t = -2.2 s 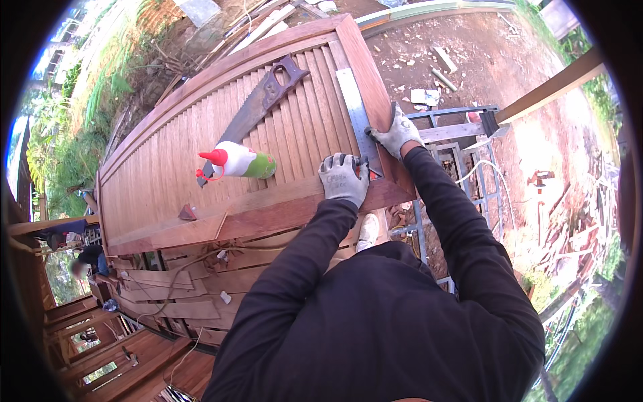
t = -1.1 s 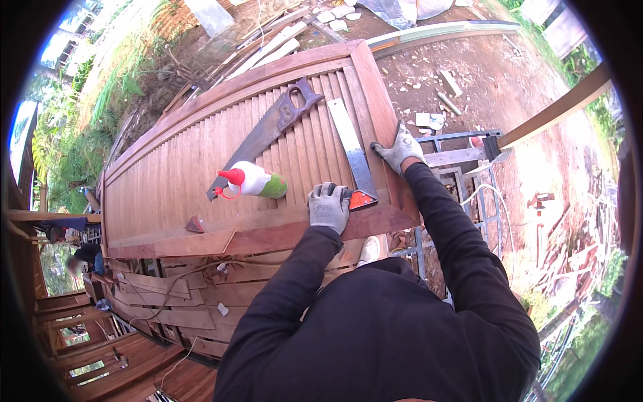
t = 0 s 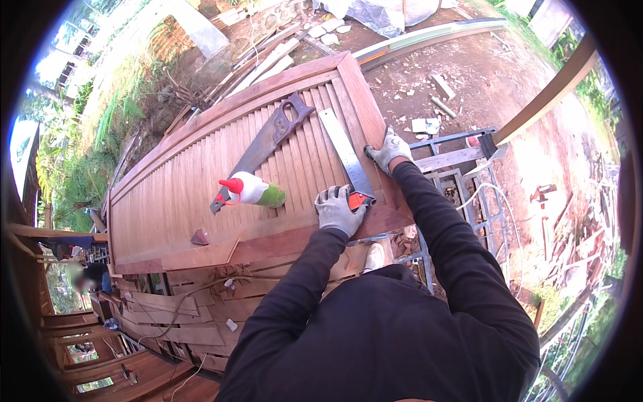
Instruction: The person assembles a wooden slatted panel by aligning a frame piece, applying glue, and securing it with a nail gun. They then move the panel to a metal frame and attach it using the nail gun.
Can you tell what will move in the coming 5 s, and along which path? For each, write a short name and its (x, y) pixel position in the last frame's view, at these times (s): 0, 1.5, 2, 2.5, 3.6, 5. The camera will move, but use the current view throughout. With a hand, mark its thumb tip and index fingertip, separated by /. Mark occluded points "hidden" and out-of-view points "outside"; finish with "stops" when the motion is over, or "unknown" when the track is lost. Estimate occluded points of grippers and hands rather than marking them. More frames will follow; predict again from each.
steel try square with orange handle: (350, 161) (362, 160) stops
left hand: (364, 202)/(348, 188) (370, 207)/(358, 190) (369, 208)/(359, 191) (360, 199)/(357, 190) (365, 180)/(355, 181) (366, 187)/(357, 188)
right hand: (367, 148)/(393, 126) (382, 134)/(386, 130) (382, 135)/(386, 129) (382, 134)/(386, 129) (383, 134)/(389, 127) (373, 139)/(388, 127)

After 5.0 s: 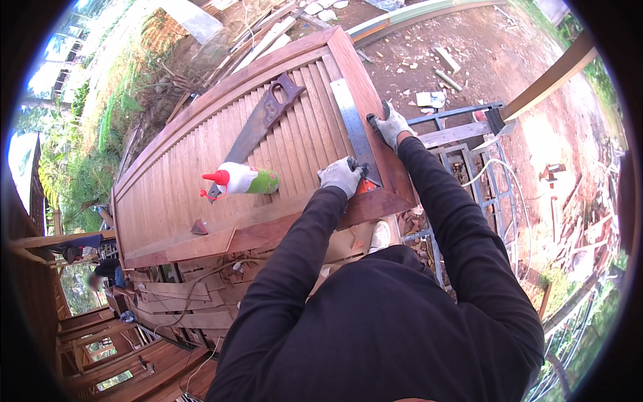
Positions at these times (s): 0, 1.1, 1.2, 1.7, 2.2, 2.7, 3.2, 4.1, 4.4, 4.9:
left hand: (363, 168)/(354, 168) (362, 169)/(354, 166) (363, 169)/(354, 164) (363, 169)/(353, 167) (362, 169)/(354, 168) (367, 170)/(355, 167) (365, 183)/(357, 168) (359, 184)/(357, 175) (359, 190)/(357, 179) (357, 192)/(357, 179)
right hand: (369, 116)/(385, 103) (338, 113)/(375, 78) (338, 113)/(375, 76) (338, 116)/(372, 76) (337, 117)/(371, 77) (347, 117)/(373, 83) (434, 219)/(450, 203) (365, 99)/(392, 75) (344, 84)/(373, 65) (342, 81)/(371, 69)

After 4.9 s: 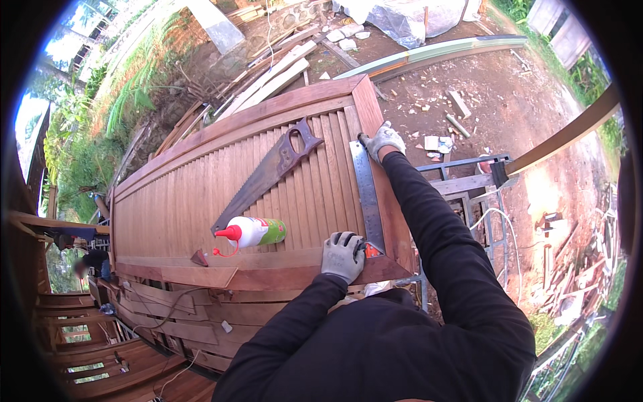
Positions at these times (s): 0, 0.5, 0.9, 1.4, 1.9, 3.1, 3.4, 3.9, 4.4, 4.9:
right hand: (360, 136)/(389, 125) (357, 132)/(388, 120) (414, 213)/(416, 203) (423, 251)/(425, 239) (421, 254)/(428, 242) (424, 255)/(425, 249) stops

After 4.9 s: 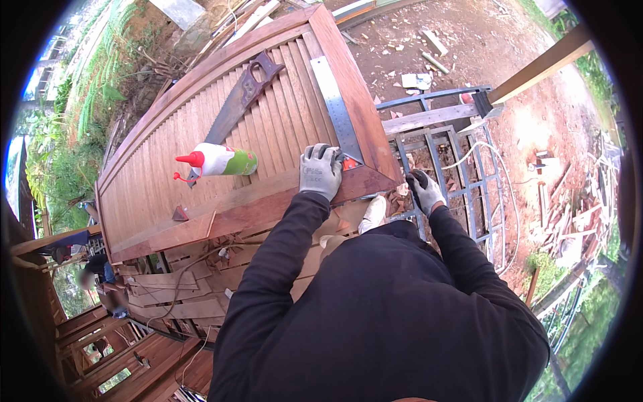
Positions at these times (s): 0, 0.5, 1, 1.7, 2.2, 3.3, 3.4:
steel try square with orange handle: (339, 114) (339, 115) (323, 121) stops
left hand: (336, 162)/(337, 151) (337, 159)/(337, 151) (316, 172)/(312, 160) (324, 255)/(317, 245) (322, 279)/(326, 272) (292, 306)/(292, 311) (289, 303)/(288, 309)
right hand: (409, 178)/(411, 173) (410, 180)/(411, 177) (420, 191)/(419, 185) (410, 203)/(409, 206) (384, 229)/(384, 222) (272, 234)/(273, 224) (268, 229)/(265, 220)

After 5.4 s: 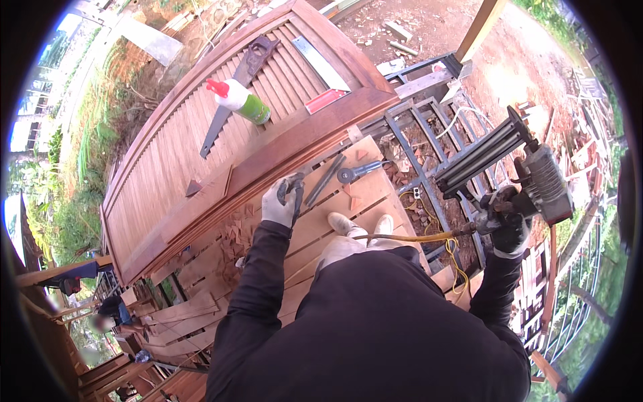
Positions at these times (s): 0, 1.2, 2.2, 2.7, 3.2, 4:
pneumatic nail gun: (522, 181) (386, 59) (388, 66) (448, 22) outside outside
left hand: (292, 191)/(294, 177) (378, 63)/(374, 60) (378, 60)/(375, 55) (373, 59)/(364, 49) (367, 53)/(338, 38) (369, 56)/(340, 41)
right hand: (511, 210)/(502, 181) (420, 97)/(419, 92) (419, 99)/(422, 90) (470, 66)/(466, 52) (434, 3)/outside outside

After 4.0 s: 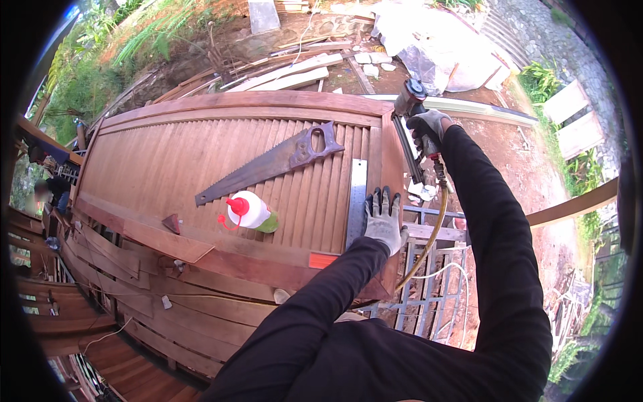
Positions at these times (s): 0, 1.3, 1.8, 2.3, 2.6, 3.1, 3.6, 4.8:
pneumatic nail gun: (414, 116) (477, 249) (426, 309) (423, 291) (429, 307) (399, 333) (389, 335) (373, 342)
left hand: (405, 229)/(394, 193) (402, 219)/(392, 188) (396, 237)/(395, 206) (373, 281)/(382, 245) (368, 283)/(381, 257) (367, 278)/(383, 258) (369, 282)/(386, 267) (372, 281)/(388, 268)
right hand: (408, 126)/(411, 129) (467, 276)/(469, 259) (419, 330)/(429, 311) (418, 312)/(423, 298) (412, 327)/(427, 318) (380, 354)/(400, 343) (367, 355)/(394, 343) (366, 347)/(373, 334)

